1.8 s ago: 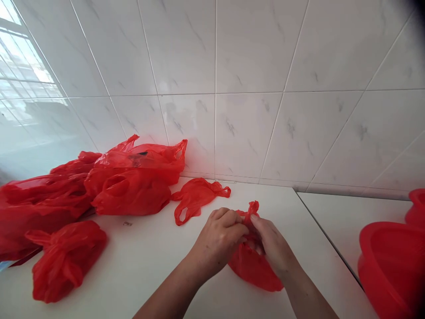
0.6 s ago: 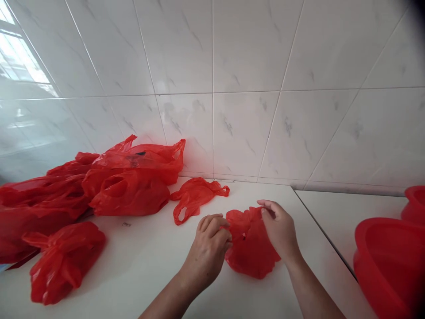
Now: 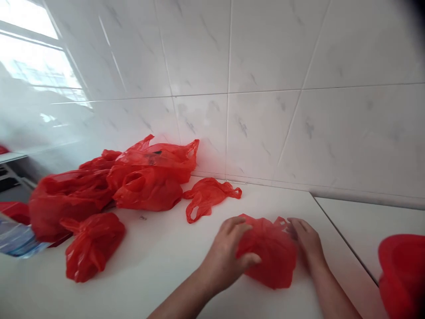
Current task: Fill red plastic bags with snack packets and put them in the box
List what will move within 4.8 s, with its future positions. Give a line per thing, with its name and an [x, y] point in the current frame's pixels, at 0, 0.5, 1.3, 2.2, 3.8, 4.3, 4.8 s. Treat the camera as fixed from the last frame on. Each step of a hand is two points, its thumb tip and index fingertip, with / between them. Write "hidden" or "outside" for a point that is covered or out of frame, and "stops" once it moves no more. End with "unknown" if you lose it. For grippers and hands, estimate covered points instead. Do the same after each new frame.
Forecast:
small red plastic bag: [268, 252] [225, 249] [123, 245] stops
small red plastic bag: [209, 195] [209, 195] [210, 193] [240, 228] [259, 255] [270, 252] [257, 262]
left hand: [258, 263]/[253, 229] [202, 246]/[217, 236] [206, 213]/[200, 195] [236, 230]/[240, 241] [237, 236]/[233, 245] [246, 254]/[249, 259] [235, 258]/[234, 240]
right hand: [292, 220]/[288, 221] [286, 226]/[285, 224] [281, 225]/[279, 224] [246, 235]/[245, 219] unknown

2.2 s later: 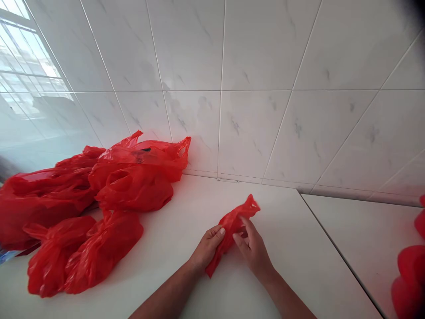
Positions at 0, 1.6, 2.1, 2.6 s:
small red plastic bag: [231, 227] [249, 253] [260, 250] [247, 260]
left hand: [227, 228]/[231, 239] [228, 235]/[224, 244] [236, 253]/[239, 258] [225, 257]/[225, 239]

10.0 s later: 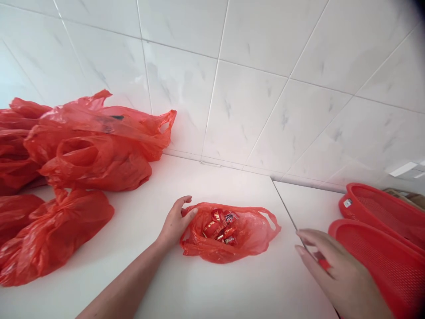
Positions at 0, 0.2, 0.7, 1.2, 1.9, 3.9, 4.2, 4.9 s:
small red plastic bag: [229, 234] [229, 233] [247, 221] [242, 242] [243, 236] [202, 225] [45, 159] hidden
left hand: [195, 209]/[193, 200] [190, 222]/[183, 208] [189, 176]/[179, 161] [251, 209]/[246, 187] [221, 204]/[225, 208] [187, 223]/[202, 208] outside [191, 213]/[193, 200]
right hand: [295, 244]/[294, 228] [273, 226]/[280, 213] [305, 181]/[302, 186] [244, 209]/[230, 196] [255, 203]/[239, 220] unknown

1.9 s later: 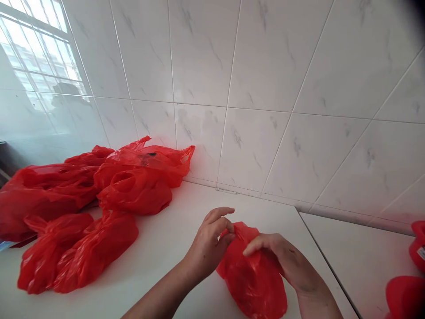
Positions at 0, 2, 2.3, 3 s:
small red plastic bag: [254, 275] [213, 257] [107, 188] hidden
left hand: [230, 235]/[233, 239] [197, 251]/[212, 237] [79, 207]/[63, 191] [204, 242]/[207, 228]

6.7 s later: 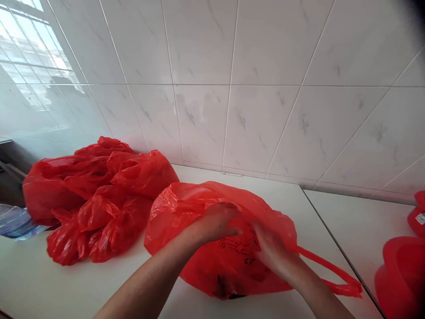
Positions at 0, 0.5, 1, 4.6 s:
large red plastic bag with black print: [222, 239] [235, 244] [238, 237] [245, 239]
right hand: [249, 235]/[246, 230] [267, 223]/[263, 217] [252, 211]/[258, 197] outside

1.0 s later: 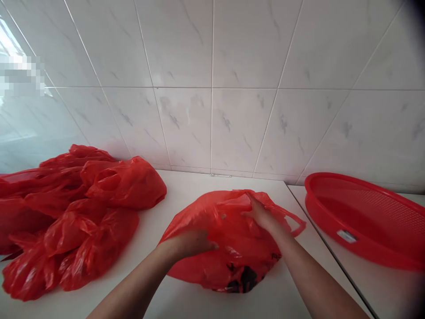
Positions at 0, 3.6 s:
left hand: [215, 236]/[219, 225] [202, 214]/[198, 209]
right hand: [241, 212]/[246, 197] outside/[418, 234]

